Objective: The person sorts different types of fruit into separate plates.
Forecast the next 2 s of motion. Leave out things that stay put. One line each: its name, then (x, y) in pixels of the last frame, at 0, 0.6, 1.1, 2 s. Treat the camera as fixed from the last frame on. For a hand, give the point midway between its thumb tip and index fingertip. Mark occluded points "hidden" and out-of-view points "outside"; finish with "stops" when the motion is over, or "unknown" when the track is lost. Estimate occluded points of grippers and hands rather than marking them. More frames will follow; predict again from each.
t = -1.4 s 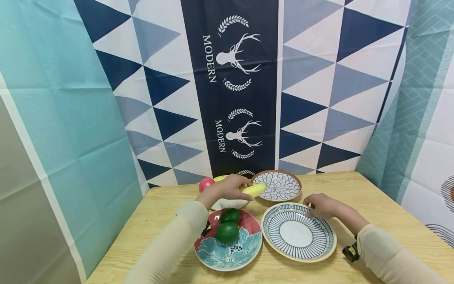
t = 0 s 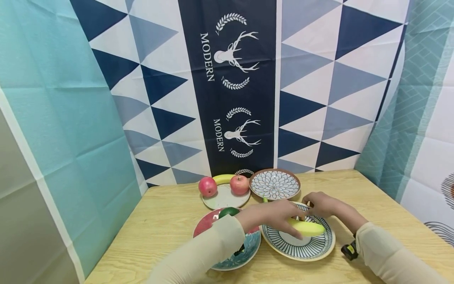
yellow banana: (294, 226) (297, 236) stops
left hand: (311, 231) (312, 242) (311, 245) (314, 241)

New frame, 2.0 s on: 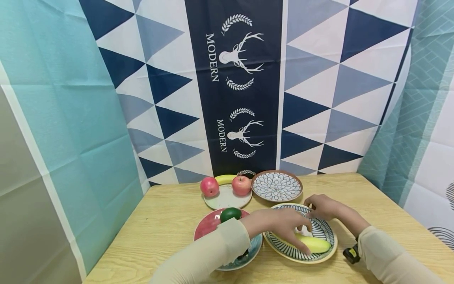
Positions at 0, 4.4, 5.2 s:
left hand: (316, 243) (239, 180) (240, 179)

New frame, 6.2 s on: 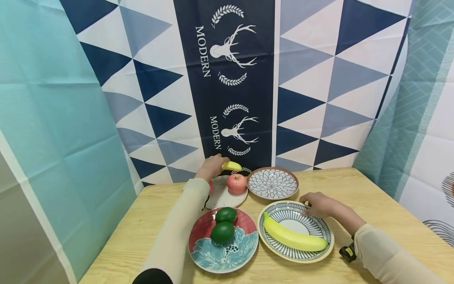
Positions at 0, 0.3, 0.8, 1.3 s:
yellow banana: (225, 166) (227, 164) (233, 161) (242, 161)
left hand: (233, 165) (235, 164) (241, 160) (252, 160)

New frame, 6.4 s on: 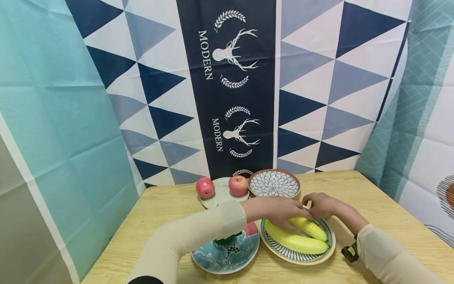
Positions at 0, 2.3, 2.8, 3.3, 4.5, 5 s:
left hand: (313, 227) (313, 227) (303, 211) (288, 194) (253, 174) (253, 177)
right hand: (313, 211) (305, 182) stops

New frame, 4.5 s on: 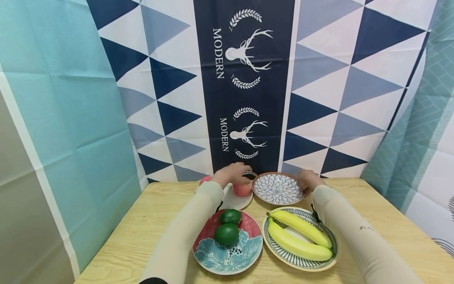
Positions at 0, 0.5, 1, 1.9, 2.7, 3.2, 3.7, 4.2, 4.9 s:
light red apple: (243, 187) (243, 187) (243, 188) (243, 185) (252, 180) (259, 180) (266, 181) (271, 184) (276, 186)
left hand: (258, 176) (257, 180) (258, 185) (257, 184) (267, 179) (274, 180) (282, 181) (286, 183) (292, 183)

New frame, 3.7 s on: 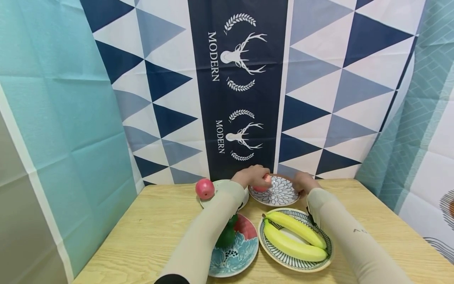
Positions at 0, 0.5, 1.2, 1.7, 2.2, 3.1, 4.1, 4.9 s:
light red apple: (262, 182) (266, 185) (271, 187) stops
left hand: (277, 182) (282, 184) (287, 184) (284, 181) (278, 180) (265, 176) (239, 181) (227, 186)

